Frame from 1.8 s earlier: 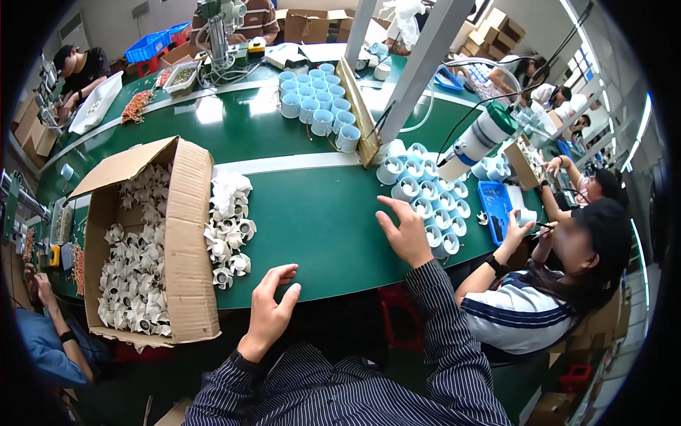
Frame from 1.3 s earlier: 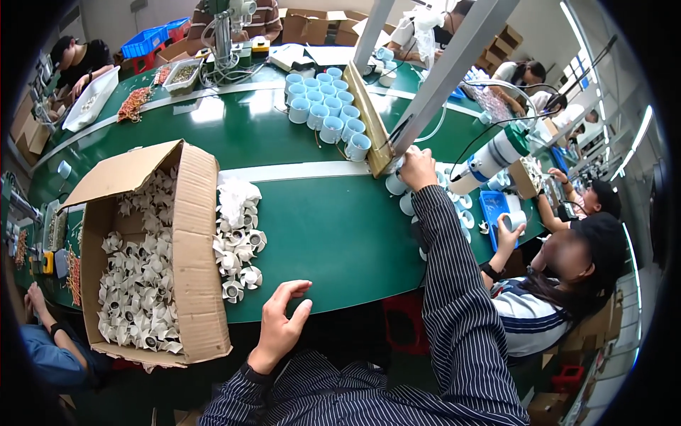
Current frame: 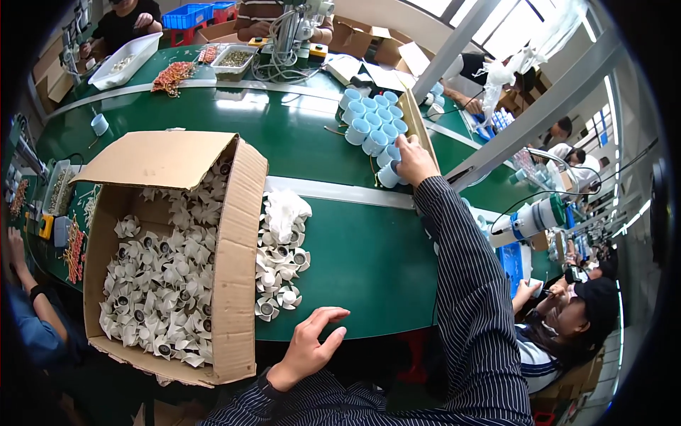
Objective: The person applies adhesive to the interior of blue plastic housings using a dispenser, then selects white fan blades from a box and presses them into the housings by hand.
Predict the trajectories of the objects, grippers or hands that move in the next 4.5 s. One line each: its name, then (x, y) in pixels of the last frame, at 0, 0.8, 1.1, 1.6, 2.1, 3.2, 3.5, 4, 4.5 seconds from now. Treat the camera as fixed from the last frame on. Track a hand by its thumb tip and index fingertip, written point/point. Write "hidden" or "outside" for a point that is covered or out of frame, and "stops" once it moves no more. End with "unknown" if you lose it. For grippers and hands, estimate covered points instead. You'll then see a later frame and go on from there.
first bunch of four blue housings: (393, 166) (347, 281) (349, 295) (349, 306) stops
second bunch of four blue housings: (376, 136) (376, 136) (376, 136) (376, 136) (394, 152) (398, 296) stops
bunch of six blue housings: (372, 117) (372, 117) (372, 117) (372, 117) (372, 117) (372, 117) (372, 117) (387, 125) (386, 155)
left hand: (341, 330)/(346, 313) (340, 319)/(320, 279) (343, 312)/(322, 273) (340, 317)/(322, 280) stops
right hand: (399, 159)/(398, 152) (355, 292)/(346, 278) (351, 277)/(349, 260) (349, 272)/(348, 256) (401, 148)/(391, 141) (400, 302)/(397, 290) (396, 209)/(396, 205) (394, 127)/(391, 118) (395, 161)/(392, 155)

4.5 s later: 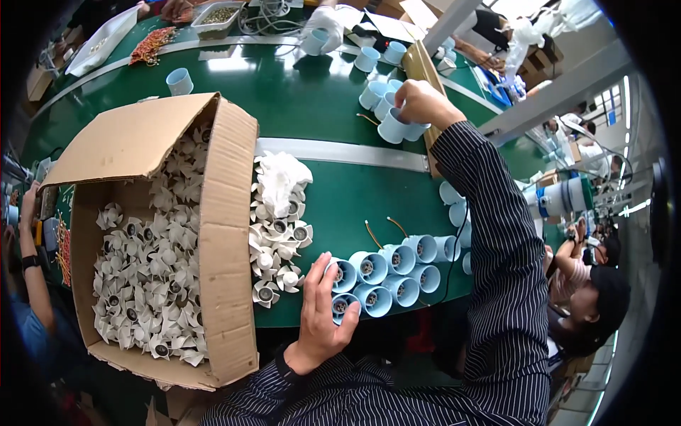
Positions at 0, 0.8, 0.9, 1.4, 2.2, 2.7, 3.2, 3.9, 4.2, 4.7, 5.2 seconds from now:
bunch of six blue housings: (395, 111) (406, 207) (407, 208) (402, 215) (405, 219) (405, 221) (402, 226) stops
bunch of three blue housings: (381, 55) (381, 55) (381, 55) (381, 55) (381, 55) (381, 55) (381, 55) (395, 68) (381, 91) (376, 133) (372, 201)
single blue housing with wire: (180, 82) (180, 82) (180, 82) (180, 82) (180, 82) (180, 82) (180, 82) (180, 82) (180, 82) (352, 111) (342, 195)
right hand: (405, 118)/(402, 111) (413, 190)/(414, 169) (403, 182)/(404, 160) (389, 195)/(383, 176) (419, 240)/(418, 234) (410, 203)/(411, 184) (385, 125)/(382, 120) (399, 59)/(398, 48) (382, 79)/(370, 62) (374, 120)/(362, 114) (369, 196)/(355, 192)

